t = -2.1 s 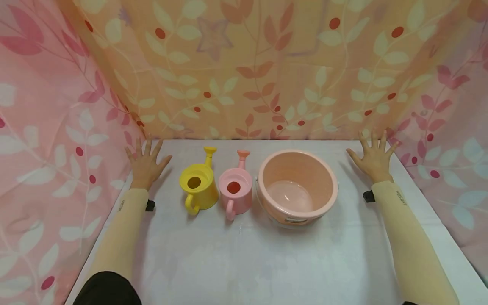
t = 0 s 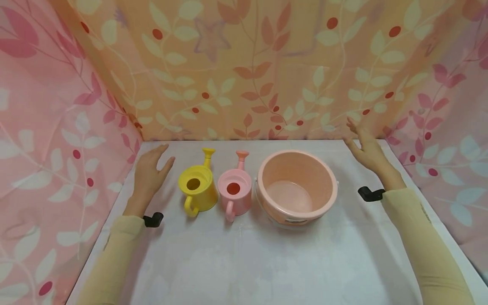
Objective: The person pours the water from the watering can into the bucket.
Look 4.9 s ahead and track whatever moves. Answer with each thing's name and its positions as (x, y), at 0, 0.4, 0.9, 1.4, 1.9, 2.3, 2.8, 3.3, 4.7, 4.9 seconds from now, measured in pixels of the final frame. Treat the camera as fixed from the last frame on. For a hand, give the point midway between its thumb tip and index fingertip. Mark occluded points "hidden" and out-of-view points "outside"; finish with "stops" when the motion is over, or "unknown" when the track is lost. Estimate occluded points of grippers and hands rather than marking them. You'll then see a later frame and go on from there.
left hand: (168, 152) (175, 157) (179, 163) (194, 169) (208, 180) (215, 187) (218, 195) (225, 206) stops
right hand: (346, 127) (334, 133) (324, 139) (313, 146) (305, 153) stops

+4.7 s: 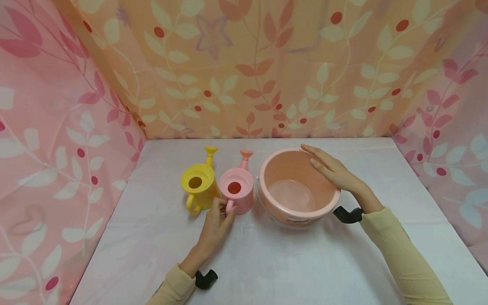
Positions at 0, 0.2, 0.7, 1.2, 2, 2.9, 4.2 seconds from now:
pink watering can: (236, 191) (235, 190) (235, 190) (234, 188) (233, 189) (227, 187) (231, 186)
left hand: (231, 208) (228, 208) (225, 205) (223, 200) (219, 199) (205, 197) (208, 187)

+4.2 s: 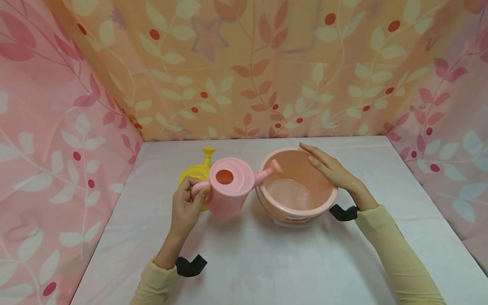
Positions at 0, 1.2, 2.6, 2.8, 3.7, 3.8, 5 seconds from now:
left hand: (206, 187) (208, 177) (210, 171) stops

